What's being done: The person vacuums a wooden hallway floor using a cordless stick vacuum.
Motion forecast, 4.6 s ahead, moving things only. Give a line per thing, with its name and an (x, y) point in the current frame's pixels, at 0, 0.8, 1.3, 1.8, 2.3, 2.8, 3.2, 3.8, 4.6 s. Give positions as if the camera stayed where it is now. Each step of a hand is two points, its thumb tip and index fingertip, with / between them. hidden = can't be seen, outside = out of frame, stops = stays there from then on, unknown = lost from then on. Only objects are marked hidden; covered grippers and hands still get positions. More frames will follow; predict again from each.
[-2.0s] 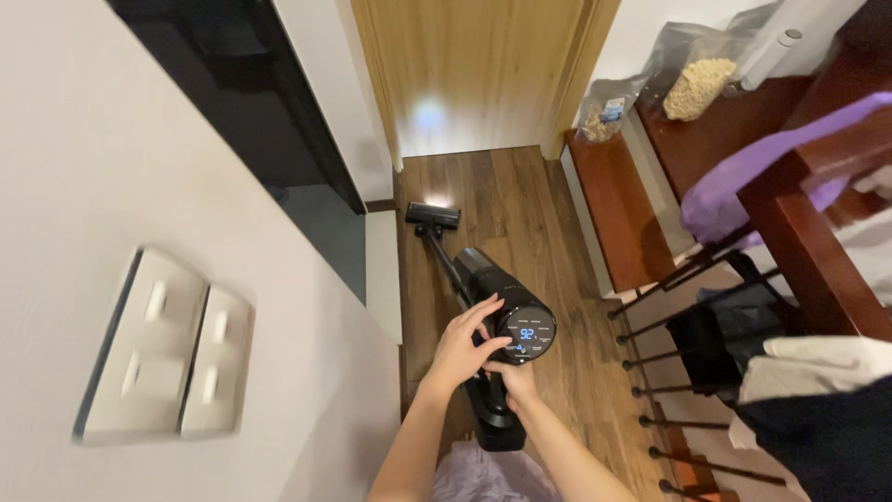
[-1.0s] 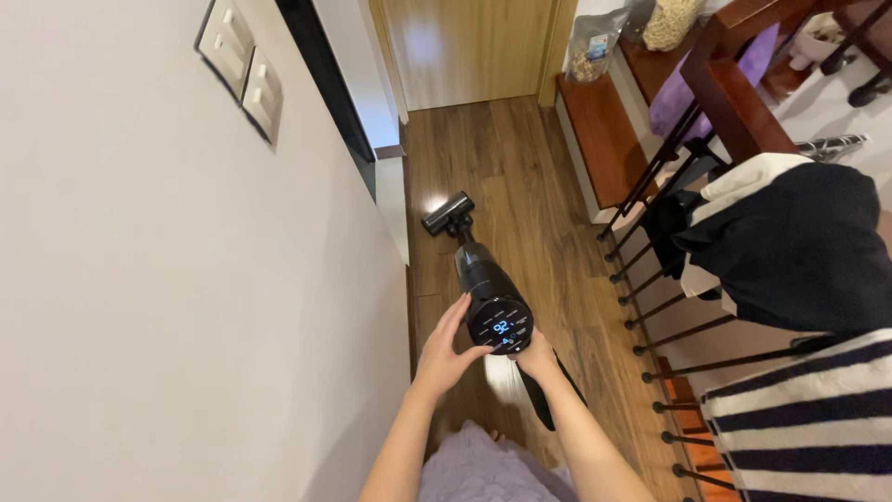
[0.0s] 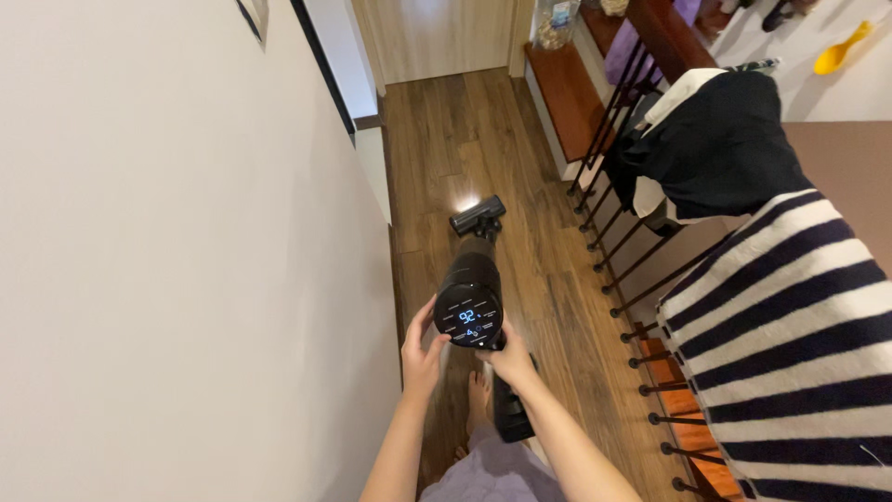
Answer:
black cordless stick vacuum: (474, 276) (506, 249) (503, 195) (501, 166) (502, 126) (493, 113) (489, 103) (483, 84) (467, 67)
left hand: (450, 333)/(431, 299) (497, 284)/(492, 254) (487, 224)/(481, 200) (488, 192)/(478, 169) (489, 141)/(482, 120) (479, 126)/(471, 107) (475, 113)/(468, 87) (468, 95)/(459, 68) (453, 74)/(443, 54)
right hand: (477, 354)/(489, 311) (486, 328)/(491, 318) (490, 278)/(493, 268) (500, 247)/(503, 236) (496, 210)/(498, 201) (490, 190)/(493, 181) (491, 181)/(493, 174) (490, 158)/(494, 151) (478, 140)/(483, 129)

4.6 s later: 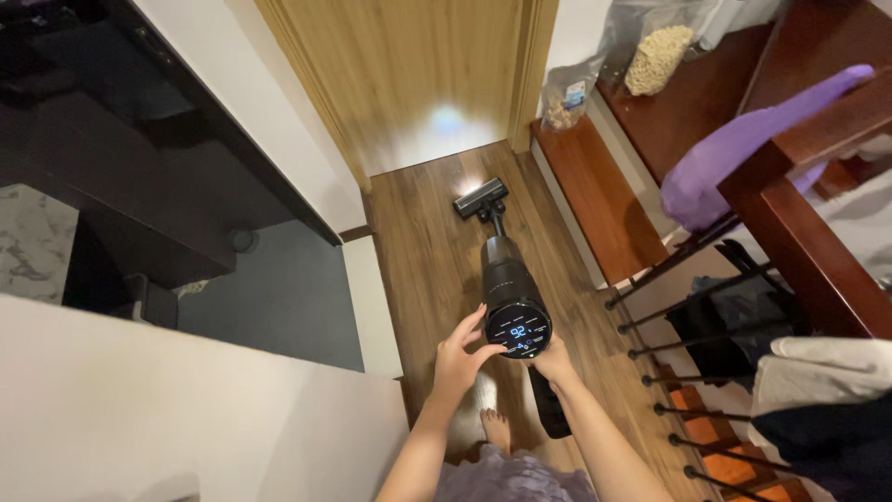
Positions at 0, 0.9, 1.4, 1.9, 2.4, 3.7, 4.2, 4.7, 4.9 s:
black cordless stick vacuum: (506, 280) (465, 226) (464, 207) (466, 209) (467, 220) (522, 338) (536, 387) (607, 482) outside
left hand: (502, 350)/(482, 306) (461, 276)/(441, 241) (461, 248)/(447, 213) (464, 251)/(450, 217) (464, 259)/(454, 225) (523, 400)/(507, 357) (538, 439)/(517, 396) outside outside
right hand: (522, 356)/(527, 337) (491, 297)/(488, 279) (479, 282)/(479, 266) (480, 283)/(481, 269) (479, 292)/(479, 277) (517, 418)/(519, 394) (542, 460)/(543, 414) outside outside

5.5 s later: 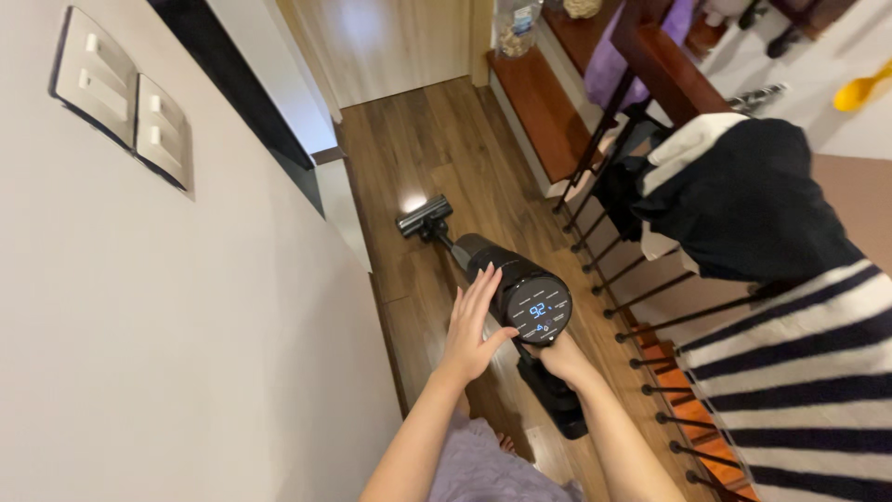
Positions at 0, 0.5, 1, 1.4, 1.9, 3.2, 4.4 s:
black cordless stick vacuum: (499, 272) (455, 203) (430, 151) (425, 129) (395, 93) (386, 95) (432, 182)
left hand: (520, 332)/(496, 271) (461, 234)/(448, 194) (426, 170)/(416, 138) (416, 139)/(406, 115) (384, 99)/(374, 82) (374, 98)/(364, 82) (443, 201)/(429, 175)
right hand: (526, 345)/(526, 324) (471, 274)/(471, 272) (449, 230)/(445, 223) (444, 207)/(440, 198) (414, 165)/(413, 157) (403, 160)/(403, 157) (454, 260)/(453, 257)

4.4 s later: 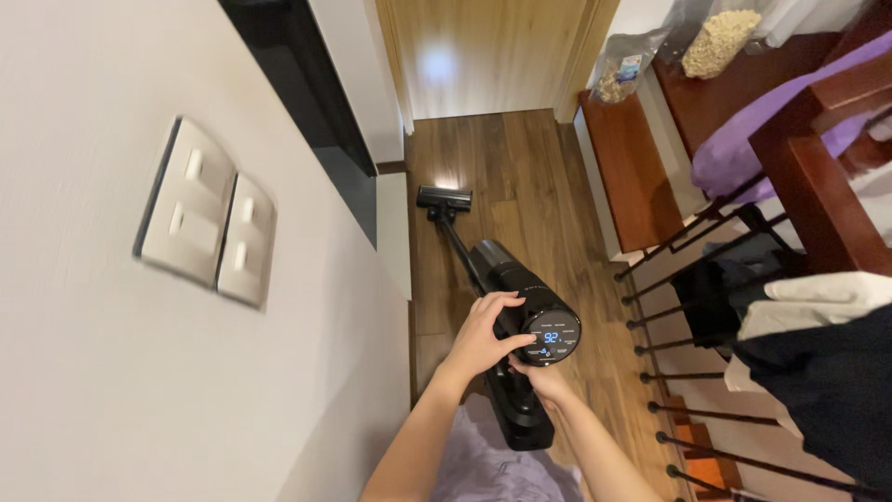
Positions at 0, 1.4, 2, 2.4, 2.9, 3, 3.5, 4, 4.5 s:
black cordless stick vacuum: (510, 283) (527, 414) (529, 314) (532, 273) (535, 317) (537, 334) (538, 363) (520, 307) (510, 314)
left hand: (531, 340)/(519, 301) outside/(539, 465) (541, 374)/(534, 340) (535, 316)/(527, 289) (542, 387)/(531, 350) (543, 412)/(534, 372) (540, 453)/(533, 406) (518, 376)/(501, 333) (505, 384)/(484, 340)
right hand: (511, 361)/(509, 354) (514, 470)/(515, 460) (518, 378)/(519, 374) (522, 335)/(522, 327) (529, 383)/(529, 380) (531, 400)/(530, 395) (535, 432)/(539, 411) (541, 363)/(541, 343) (537, 368)/(544, 321)

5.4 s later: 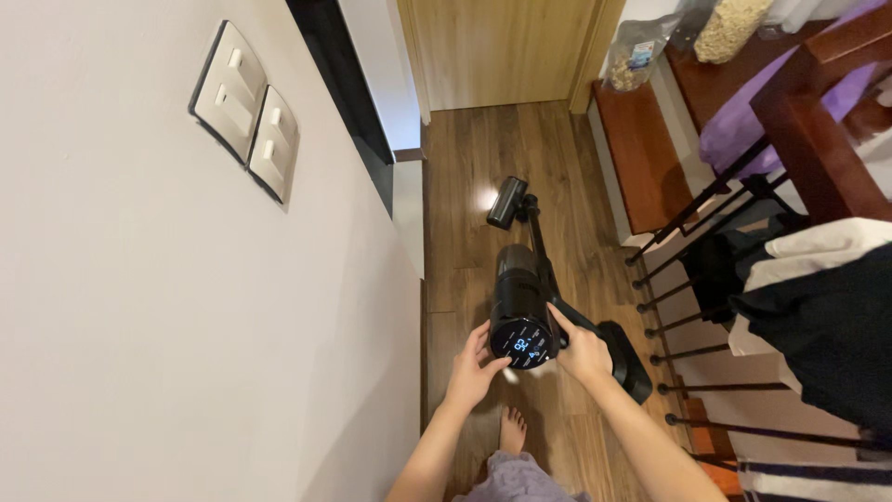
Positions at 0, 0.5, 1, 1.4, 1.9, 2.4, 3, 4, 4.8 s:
black cordless stick vacuum: (520, 289) (490, 246) (499, 255) (521, 319) (525, 323) (525, 248) (523, 241) (529, 226) (547, 206)
left hand: (508, 362)/(490, 323) (486, 306)/(467, 280) (492, 310)/(475, 280) (505, 386)/(491, 348) (502, 387)/(497, 350) (519, 280)/(511, 259) (514, 345)/(501, 301) (489, 307)/(493, 264) (491, 271)/(511, 236)
right hand: (554, 346)/(550, 302) (536, 292)/(515, 250) (530, 307)/(530, 264) (544, 382)/(554, 333) (539, 391)/(555, 358) (526, 312)/(532, 314) (504, 303)/(505, 301) (528, 272)/(572, 238) (553, 245)/(585, 234)

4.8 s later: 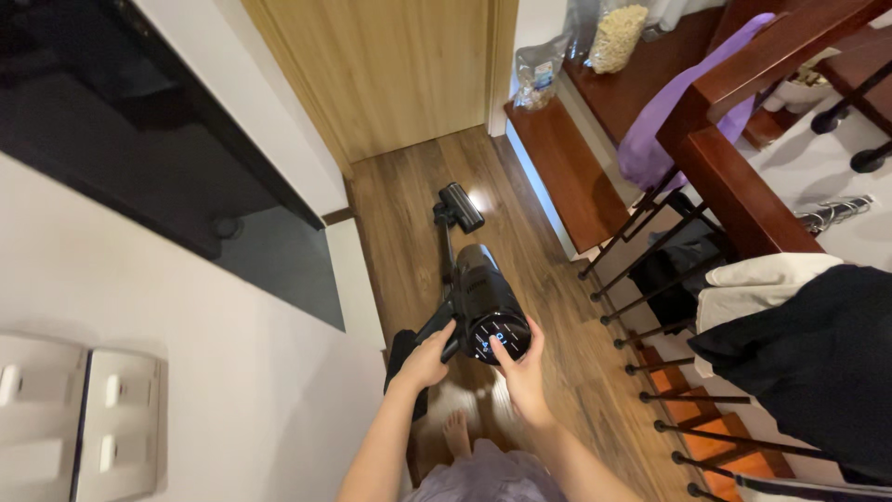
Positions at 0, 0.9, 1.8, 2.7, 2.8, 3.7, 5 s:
black cordless stick vacuum: (481, 287) (491, 235) (500, 220) (496, 229) (491, 234) (468, 281) (477, 312)
left hand: (438, 366)/(452, 321) (447, 307)/(462, 267) (450, 284)/(470, 249) (454, 304)/(464, 262) (449, 310)/(458, 267) (424, 360)/(434, 315) (473, 385)/(455, 352)
right hand: (494, 340)/(525, 315) (514, 277)/(528, 267) (525, 261)/(535, 253) (522, 271)/(529, 262) (515, 276)/(522, 266) (501, 331)/(502, 312) (519, 345)/(513, 328)

